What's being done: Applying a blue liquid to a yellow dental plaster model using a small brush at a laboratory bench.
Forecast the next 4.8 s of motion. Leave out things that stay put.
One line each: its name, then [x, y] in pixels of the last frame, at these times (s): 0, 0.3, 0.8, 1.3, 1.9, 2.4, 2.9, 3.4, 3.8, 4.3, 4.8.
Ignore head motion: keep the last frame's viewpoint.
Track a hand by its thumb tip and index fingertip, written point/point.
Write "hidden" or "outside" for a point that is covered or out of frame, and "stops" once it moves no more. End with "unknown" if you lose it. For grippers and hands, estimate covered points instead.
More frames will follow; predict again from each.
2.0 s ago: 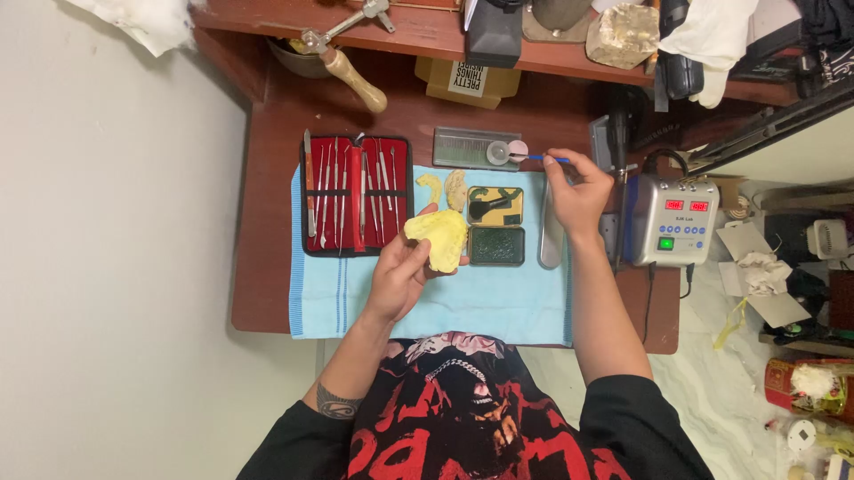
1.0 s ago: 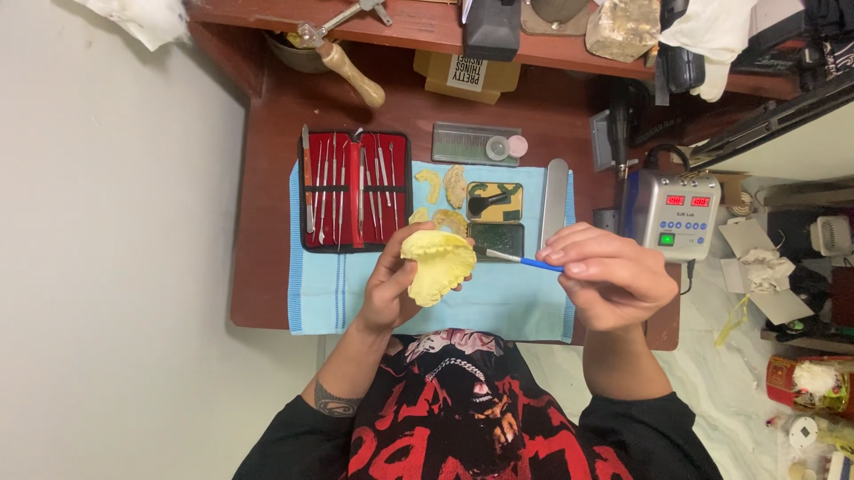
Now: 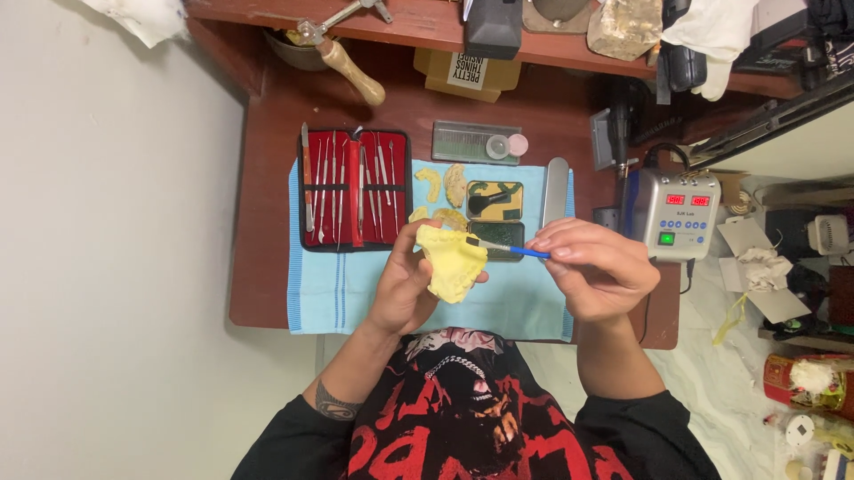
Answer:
small blue-handled brush: [526, 252] [518, 245] [522, 244] [515, 244] [515, 240] [514, 245] [508, 252] [515, 247] [522, 244] [527, 238] [528, 234]
right hand: [545, 260]/[552, 261] [536, 252]/[540, 252] [538, 251]/[543, 251] [532, 248]/[538, 248] [535, 244]/[540, 243] [530, 250]/[535, 252] [521, 260]/[526, 262] [529, 251]/[535, 253] [536, 248]/[543, 250] [547, 236]/[554, 234] [546, 229]/[556, 229]

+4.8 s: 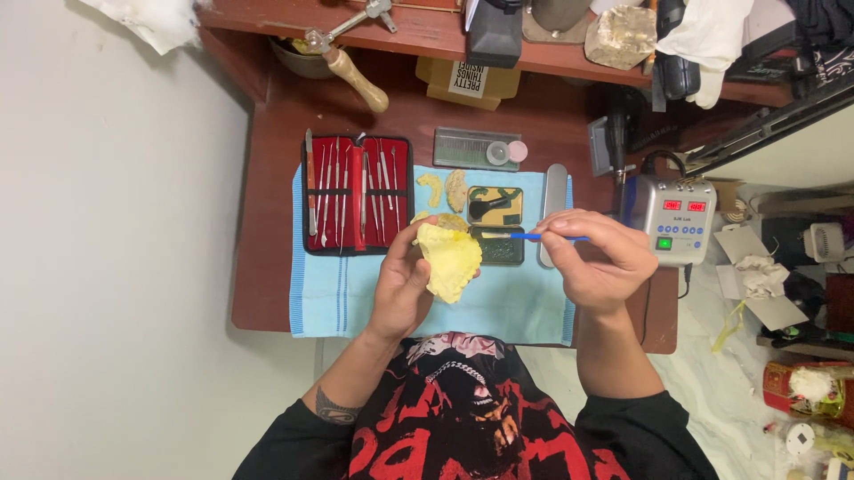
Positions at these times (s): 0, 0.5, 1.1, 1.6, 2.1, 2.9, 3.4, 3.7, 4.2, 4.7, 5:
yellow dental plaster model: [450, 260] [450, 259] [438, 241] [437, 238] [435, 238] [441, 243] stops
small blue-handled brush: [528, 236] [522, 236] [530, 164] [525, 163] [533, 169] [515, 229] stops
left hand: [426, 260]/[431, 213] [428, 258]/[431, 213] [414, 242]/[421, 206] [410, 235]/[418, 202] [407, 234]/[417, 201] [415, 235]/[429, 203] stops
right hand: [546, 232]/[555, 231] [536, 232]/[547, 232] [536, 165]/[536, 163] [525, 163]/[523, 159] [537, 171]/[536, 168] [530, 227]/[533, 218] stops

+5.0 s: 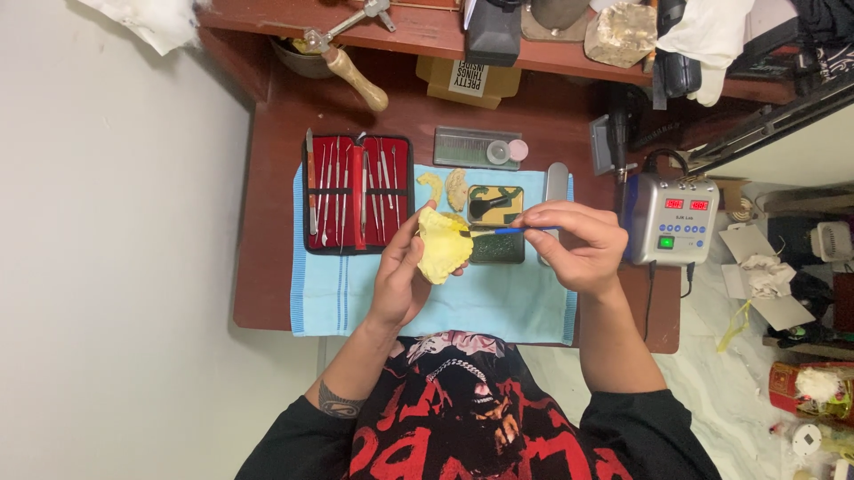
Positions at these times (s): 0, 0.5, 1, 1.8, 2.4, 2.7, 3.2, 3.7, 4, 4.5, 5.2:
yellow dental plaster model: [443, 245] [443, 249] [444, 265] [449, 277] [448, 276] [448, 274] [448, 270] [448, 266] [447, 266] [448, 262] [444, 270]
small blue-handled brush: [511, 231] [514, 232] [539, 261] [526, 254] [518, 250] [520, 250] [518, 247] [516, 246] [512, 248] [538, 254] [527, 276]
left hand: [416, 239]/[430, 202] [419, 243]/[431, 206] [421, 275]/[427, 238] [424, 281]/[430, 234] [423, 279]/[433, 232] [421, 277]/[431, 230] [424, 269]/[433, 225] [424, 267]/[430, 225] [426, 267]/[431, 223] [430, 275]/[428, 232] [425, 288]/[418, 251]
right hand: [525, 231]/[528, 223] [528, 235]/[531, 231] [566, 268]/[571, 262] [547, 259]/[550, 255] [539, 254]/[542, 250] [538, 254]/[543, 252] [533, 252]/[539, 252] [532, 252]/[536, 252] [527, 253]/[533, 255] [561, 260]/[564, 258] [551, 289]/[551, 293]

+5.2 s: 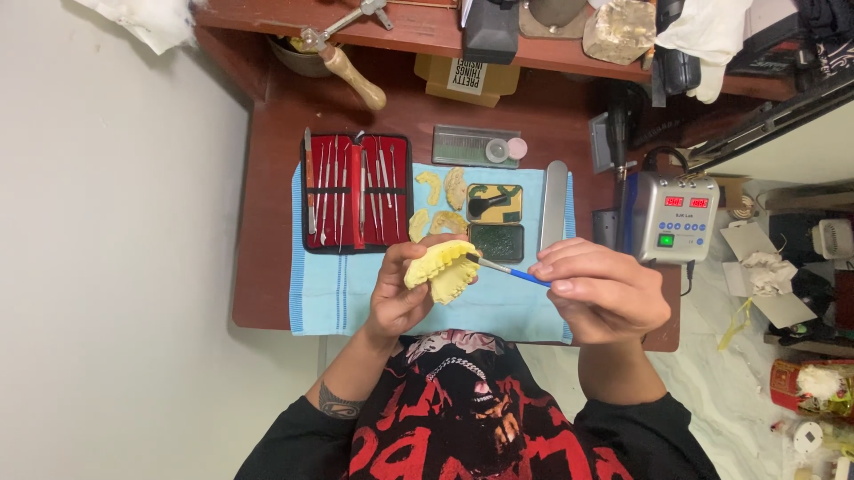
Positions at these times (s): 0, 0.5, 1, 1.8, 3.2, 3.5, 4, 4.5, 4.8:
yellow dental plaster model: [443, 271] [440, 273] [439, 275] [432, 229] [433, 232] [436, 246] [427, 246] [434, 241] [439, 254]
small blue-handled brush: [526, 276] [523, 280] [514, 262] [527, 154] [548, 202] [537, 244] [534, 265] [541, 259] [550, 264]
left hand: [424, 289]/[417, 252] [420, 294]/[410, 256] [421, 291]/[414, 242] [416, 240]/[406, 201] [431, 253]/[406, 210] [449, 268]/[421, 217] [426, 256]/[414, 209] [427, 256]/[421, 200] [434, 270]/[418, 204]
right hand: [550, 289]/[550, 293] [544, 292]/[539, 300] [528, 267]/[531, 274] [525, 155]/[522, 150] [561, 203]/[567, 198] [557, 251]/[563, 249] [558, 279]/[565, 275] [566, 271]/[571, 267] [576, 277]/[581, 271]

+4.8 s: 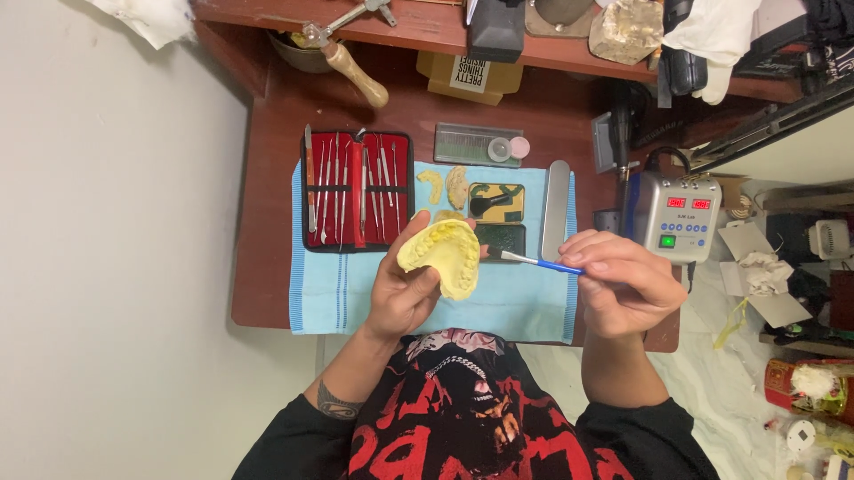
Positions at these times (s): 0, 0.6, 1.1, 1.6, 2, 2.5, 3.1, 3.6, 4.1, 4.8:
yellow dental plaster model: [442, 256] [445, 266] [449, 272] [449, 274] [448, 274] [450, 274] [451, 273] [425, 253] [411, 236] [430, 235]
small blue-handled brush: [554, 267] [546, 266] [533, 267] [530, 266] [530, 266] [541, 265] [541, 263] [534, 284] [521, 298] [522, 298]
left hand: [437, 272]/[421, 205] [442, 293]/[422, 226] [447, 303]/[426, 240] [447, 305]/[425, 241] [446, 305]/[426, 241] [447, 302]/[428, 240] [450, 301]/[429, 241] [414, 279]/[411, 216] [387, 244]/[383, 202] [415, 284]/[408, 201]
right hand: [580, 280]/[585, 274] [573, 278]/[575, 272] [557, 276]/[559, 274] [550, 274]/[555, 272] [549, 273]/[553, 273] [567, 270]/[569, 268] [565, 270]/[569, 268] [557, 296]/[562, 293] [544, 308]/[546, 305] [543, 307]/[546, 303]

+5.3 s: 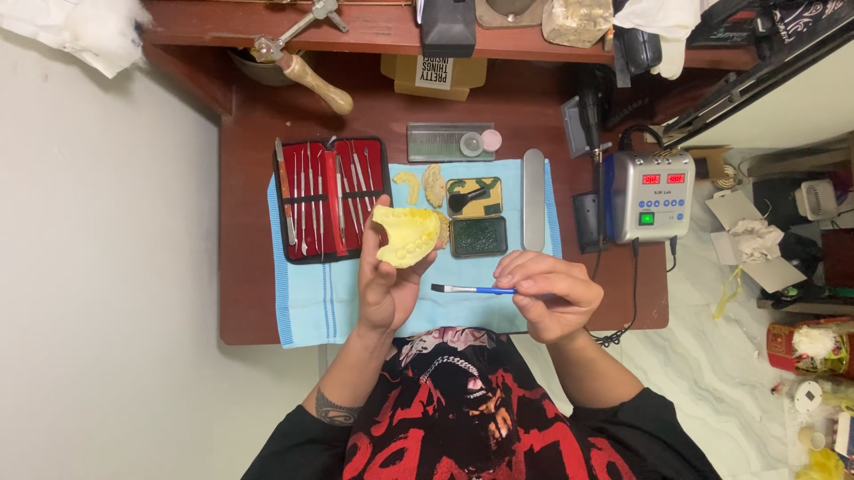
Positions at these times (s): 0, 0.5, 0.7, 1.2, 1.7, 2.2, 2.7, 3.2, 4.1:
small blue-handled brush: [491, 291] [501, 275] [503, 258] [485, 259] [482, 256] [493, 239] [502, 146] [503, 144] [503, 201]
left hand: [380, 269]/[381, 199] [369, 254]/[405, 205] [364, 248]/[413, 207] [362, 257]/[408, 206] [361, 260]/[404, 207] [355, 250]/[398, 206] [351, 245]/[394, 211] [357, 239]/[398, 210] [362, 230]/[409, 208]
right hand: [514, 295]/[515, 292] [525, 285]/[526, 279] [526, 266]/[529, 260] [504, 269]/[509, 267] [502, 266]/[505, 266] [508, 243]/[511, 242] [496, 143]/[492, 140] [502, 143]/[498, 139] [517, 201]/[522, 198]

